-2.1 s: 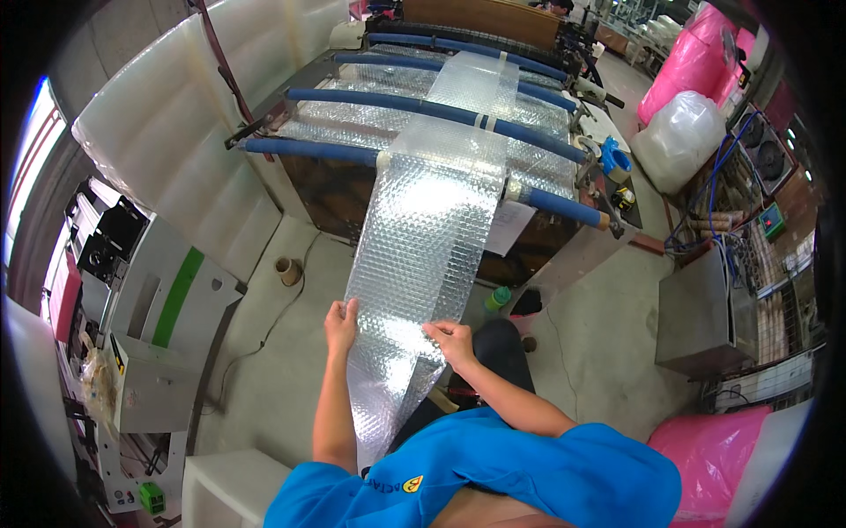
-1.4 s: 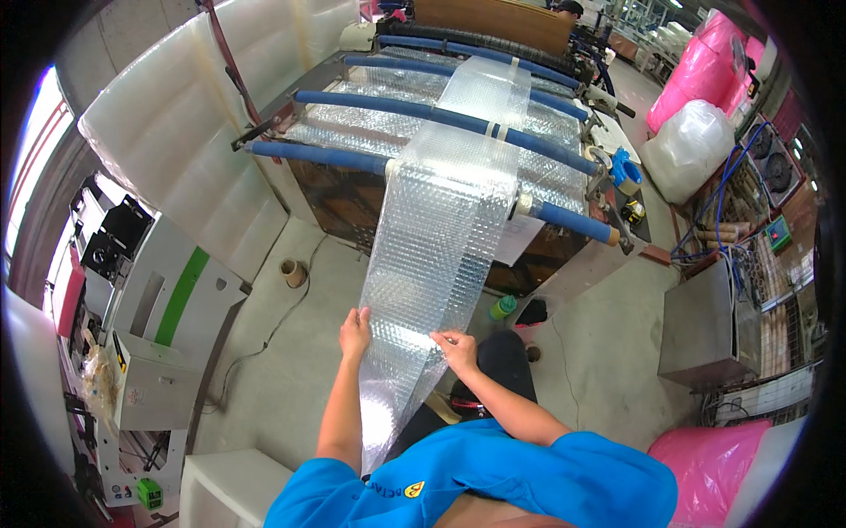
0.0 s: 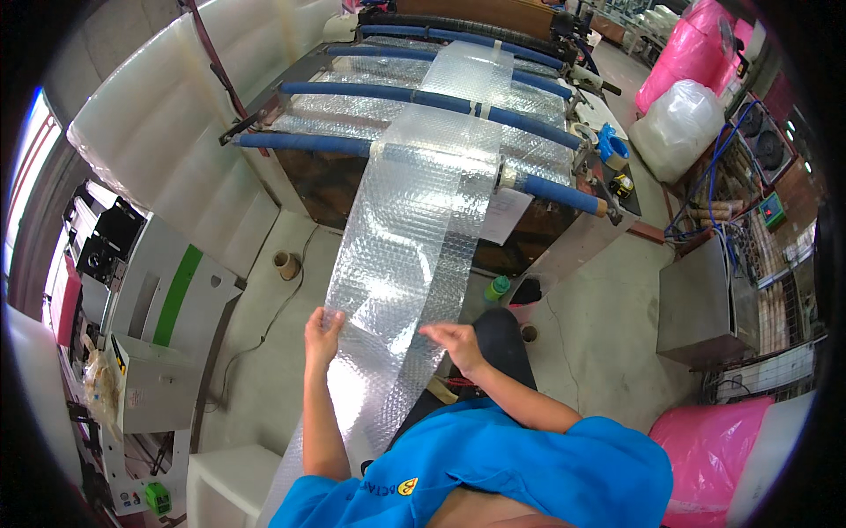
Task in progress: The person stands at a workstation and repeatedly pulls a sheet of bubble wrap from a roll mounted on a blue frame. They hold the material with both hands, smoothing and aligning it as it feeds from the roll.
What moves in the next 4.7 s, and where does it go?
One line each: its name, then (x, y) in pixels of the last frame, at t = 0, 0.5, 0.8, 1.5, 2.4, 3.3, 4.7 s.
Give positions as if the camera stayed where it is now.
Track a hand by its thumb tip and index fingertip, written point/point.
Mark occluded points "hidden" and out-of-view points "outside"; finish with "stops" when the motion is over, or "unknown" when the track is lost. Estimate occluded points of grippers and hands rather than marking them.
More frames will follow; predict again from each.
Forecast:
clear bubble wrap sheet: (394, 288) (397, 286) (401, 285) (409, 274) (412, 265) (400, 281) (413, 272)
left hand: (343, 316)/(334, 314) (330, 316)/(325, 316) (347, 315)/(341, 322) (363, 308)/(357, 312) (388, 266)/(365, 264) (357, 297)/(342, 300) (367, 268)/(361, 271)
right hand: (432, 330)/(425, 327) (426, 304)/(424, 301) (418, 318)/(418, 319) (426, 311)/(426, 311) (450, 237)/(445, 243) (420, 314)/(423, 310) (434, 283)/(440, 285)

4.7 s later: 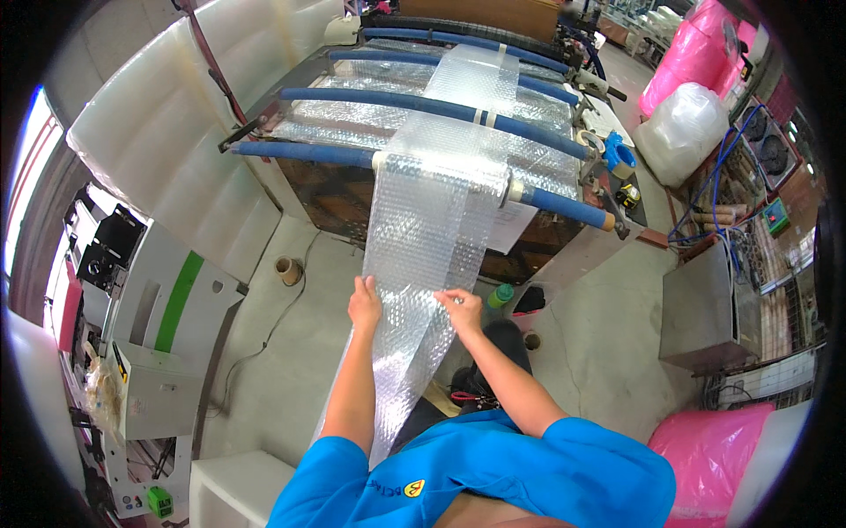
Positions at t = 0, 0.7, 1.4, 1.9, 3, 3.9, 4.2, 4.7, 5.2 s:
clear bubble wrap sheet: (416, 284) (414, 281) (406, 288) (408, 289) (416, 277) (396, 293) (405, 297) (400, 295) (409, 284)
left hand: (370, 279)/(364, 282) (393, 275)/(371, 264) (359, 318)/(348, 315) (363, 316)/(349, 315) (382, 263)/(372, 264) (356, 305)/(339, 304) (370, 323)/(348, 319) (353, 321)/(341, 314) (364, 319)/(351, 318)
right hand: (438, 296)/(444, 297) (451, 276)/(447, 282) (433, 320)/(432, 315) (427, 329)/(426, 330) (442, 276)/(445, 279) (452, 303)/(436, 314) (430, 321)/(428, 314) (423, 330)/(422, 327) (425, 328)/(426, 326)

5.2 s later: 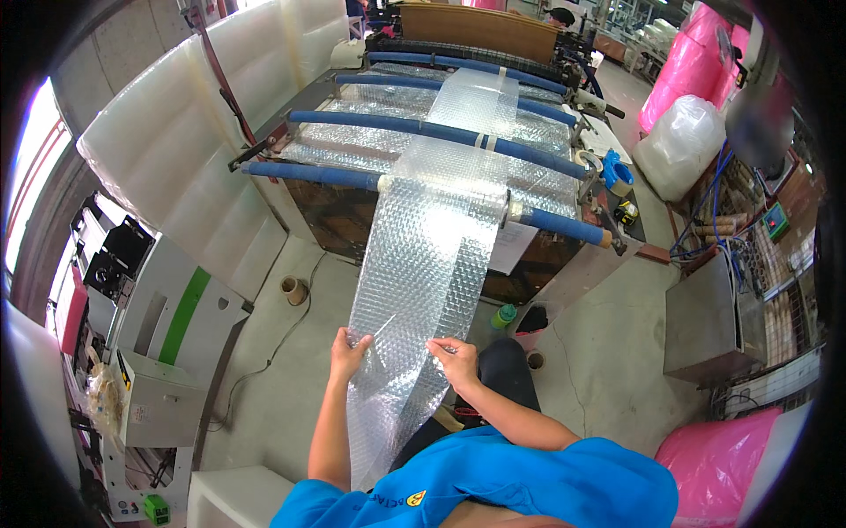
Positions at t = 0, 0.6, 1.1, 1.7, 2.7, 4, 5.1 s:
clear bubble wrap sheet: (412, 304) (420, 299) (418, 291) (403, 321) (417, 306) (418, 292) (413, 309)
left hand: (368, 338)/(356, 336) (381, 318)/(371, 315) (396, 233)/(378, 233) (358, 332)/(336, 325) (380, 326)/(363, 327) (400, 233)/(379, 234) (353, 310)/(359, 328)
right hand: (429, 346)/(430, 344) (439, 319)/(442, 318) (459, 231)/(461, 230) (448, 324)/(438, 329) (430, 345)/(433, 346) (455, 244)/(459, 247) (438, 344)/(438, 339)

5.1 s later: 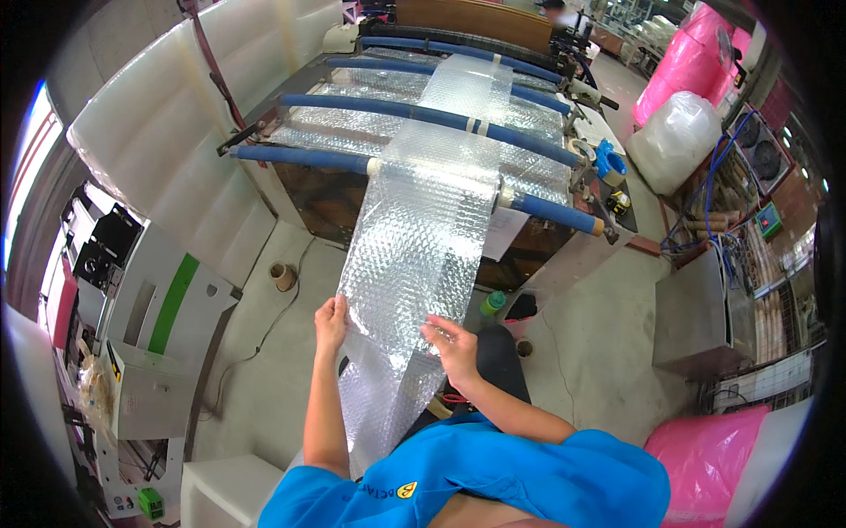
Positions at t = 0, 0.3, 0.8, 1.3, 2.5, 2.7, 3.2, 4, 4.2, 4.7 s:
left hand: (341, 294)/(347, 313) (346, 294)/(347, 308) (359, 288)/(355, 299) (367, 277)/(358, 283) (338, 311)/(327, 311) (339, 313)/(331, 313) (339, 309)/(337, 319) (352, 305)/(349, 313) (353, 300)/(350, 307) (369, 223)/(355, 233)
right hand: (427, 329)/(427, 324) (419, 329)/(420, 334) (424, 319)/(425, 322) (429, 307)/(429, 310) (427, 324)/(421, 320) (416, 332)/(416, 329) (415, 329)/(419, 332) (419, 323)/(424, 325) (420, 318)/(426, 320) (447, 225)/(448, 226)

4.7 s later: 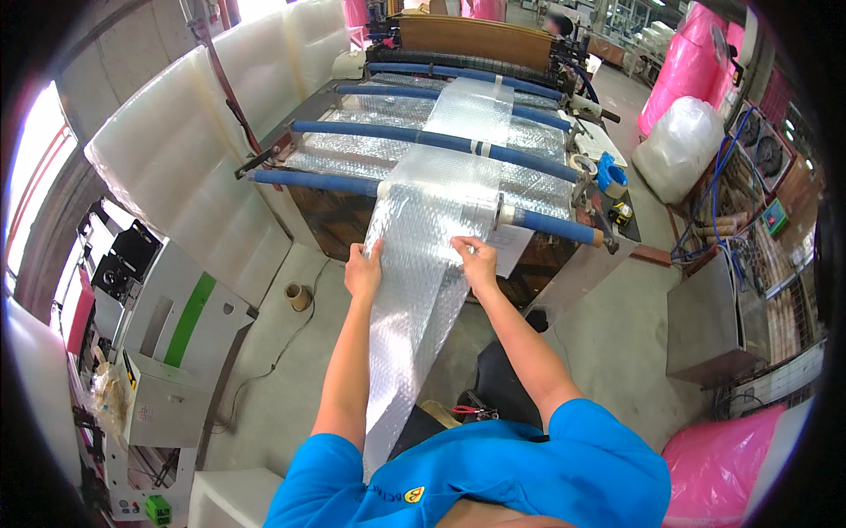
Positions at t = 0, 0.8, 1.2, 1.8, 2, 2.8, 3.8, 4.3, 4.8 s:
clear bubble wrap sheet: (416, 297) (402, 315) (407, 310) (416, 304) (418, 303) (417, 298) (407, 312) (418, 309) (418, 302)
left hand: (380, 242)/(367, 253) (349, 323)/(341, 329) (356, 326)/(343, 331) (363, 324)/(357, 334) (364, 325)/(358, 337) (379, 258)/(371, 265) (353, 316)/(345, 331) (366, 312)/(358, 323) (373, 315)/(369, 322)
right hand: (454, 242)/(455, 244) (432, 342)/(426, 341) (424, 347)/(423, 349) (430, 340)/(430, 341) (431, 341)/(432, 341) (447, 268)/(449, 269) (424, 347)/(424, 346) (428, 343)/(432, 345) (430, 341)/(436, 342)

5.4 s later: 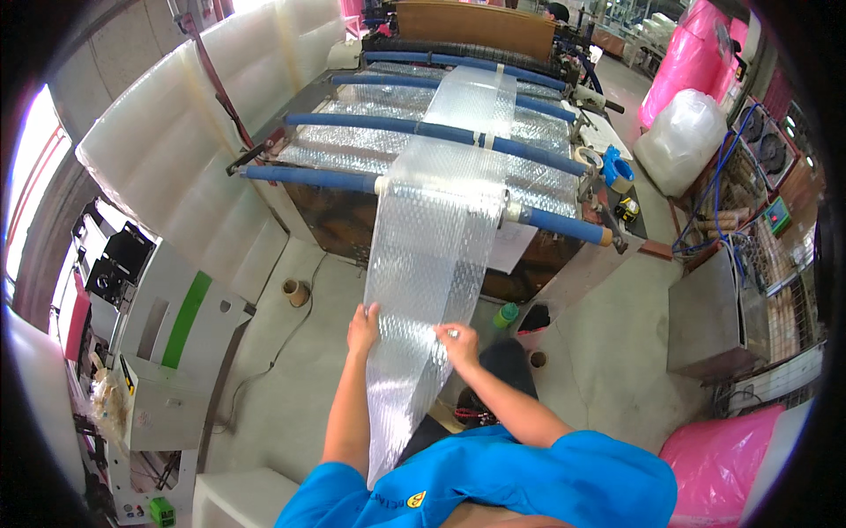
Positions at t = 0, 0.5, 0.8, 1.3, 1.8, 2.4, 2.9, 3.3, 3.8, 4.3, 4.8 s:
clear bubble wrap sheet: (420, 304) (413, 304) (411, 312) (402, 320) (412, 315) (415, 314) (418, 300) (419, 296) (402, 310) (404, 313) (412, 313)
left hand: (376, 306)/(365, 306) (385, 246)/(366, 248) (378, 323)/(359, 323) (347, 327)/(337, 331) (361, 324)/(354, 333) (367, 319)/(361, 329) (372, 305)/(366, 308) (384, 242)/(369, 243) (346, 329)/(334, 330) (343, 330)/(344, 345) (365, 329)/(352, 337)
right hand: (436, 329)/(440, 329) (456, 260)/(451, 270) (442, 331)/(437, 337) (426, 353)/(425, 353) (430, 345)/(432, 346) (433, 340)/(434, 340) (437, 325)/(440, 325) (450, 257)/(451, 258) (439, 335)/(430, 337) (423, 356)/(421, 355) (427, 353)/(427, 354)

